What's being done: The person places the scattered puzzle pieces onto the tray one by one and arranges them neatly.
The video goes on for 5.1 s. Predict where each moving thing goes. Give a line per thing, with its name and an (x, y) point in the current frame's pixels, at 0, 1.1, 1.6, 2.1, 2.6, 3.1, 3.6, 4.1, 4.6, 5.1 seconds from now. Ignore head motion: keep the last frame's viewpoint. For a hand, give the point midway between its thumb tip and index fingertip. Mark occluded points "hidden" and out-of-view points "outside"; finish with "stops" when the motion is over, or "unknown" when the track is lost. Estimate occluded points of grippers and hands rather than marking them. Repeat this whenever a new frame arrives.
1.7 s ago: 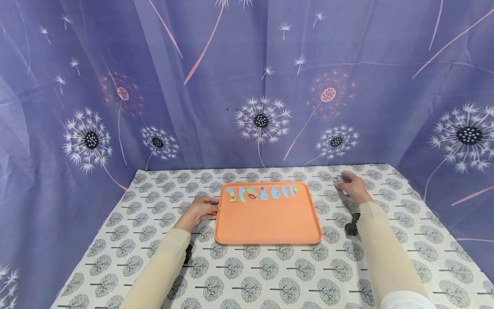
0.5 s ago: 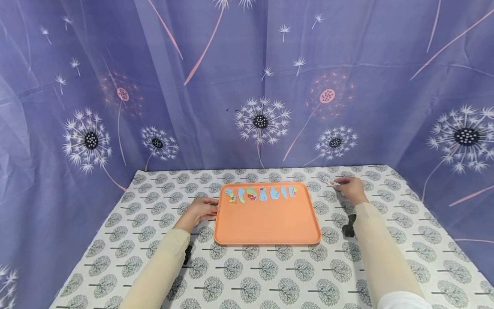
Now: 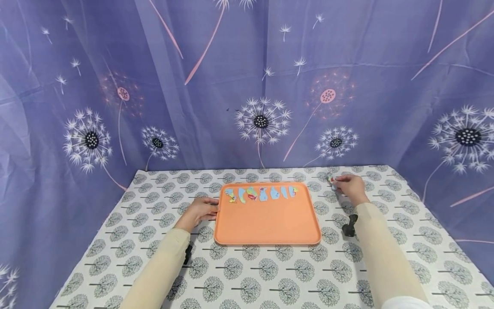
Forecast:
light blue puzzle piece: (331, 179) (315, 178) (305, 181) (290, 184) (274, 184) (256, 189) (241, 195) (230, 204) (225, 209) (224, 211)
right hand: (337, 182) (319, 173) (312, 175) (295, 178) (280, 180) (263, 184) (247, 191) (235, 199) (229, 205) (229, 207)

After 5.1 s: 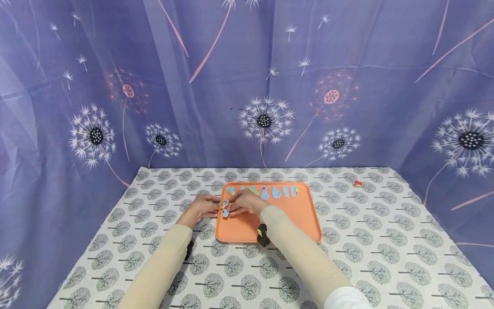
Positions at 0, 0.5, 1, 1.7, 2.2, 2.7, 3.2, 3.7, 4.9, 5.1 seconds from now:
right hand: (231, 205) (231, 206) (235, 198) (263, 175) (290, 167) (323, 163) (354, 166) (364, 175) (360, 184) (360, 185)

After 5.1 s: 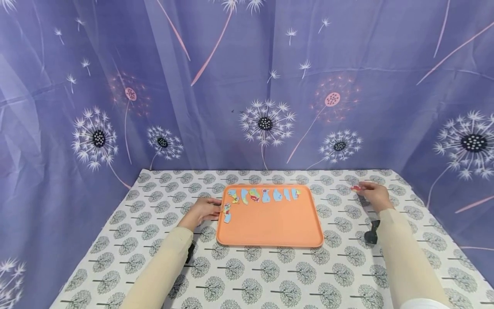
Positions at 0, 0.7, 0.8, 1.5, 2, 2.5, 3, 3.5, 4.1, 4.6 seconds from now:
red and orange puzzle piece: (356, 188) (357, 187) (357, 187) (352, 181) (340, 178) (320, 180) (296, 184) (268, 187) (242, 201) (241, 209)
right hand: (361, 187) (363, 186) (363, 186) (356, 181) (344, 178) (324, 181) (301, 184) (275, 188) (248, 199) (246, 208)

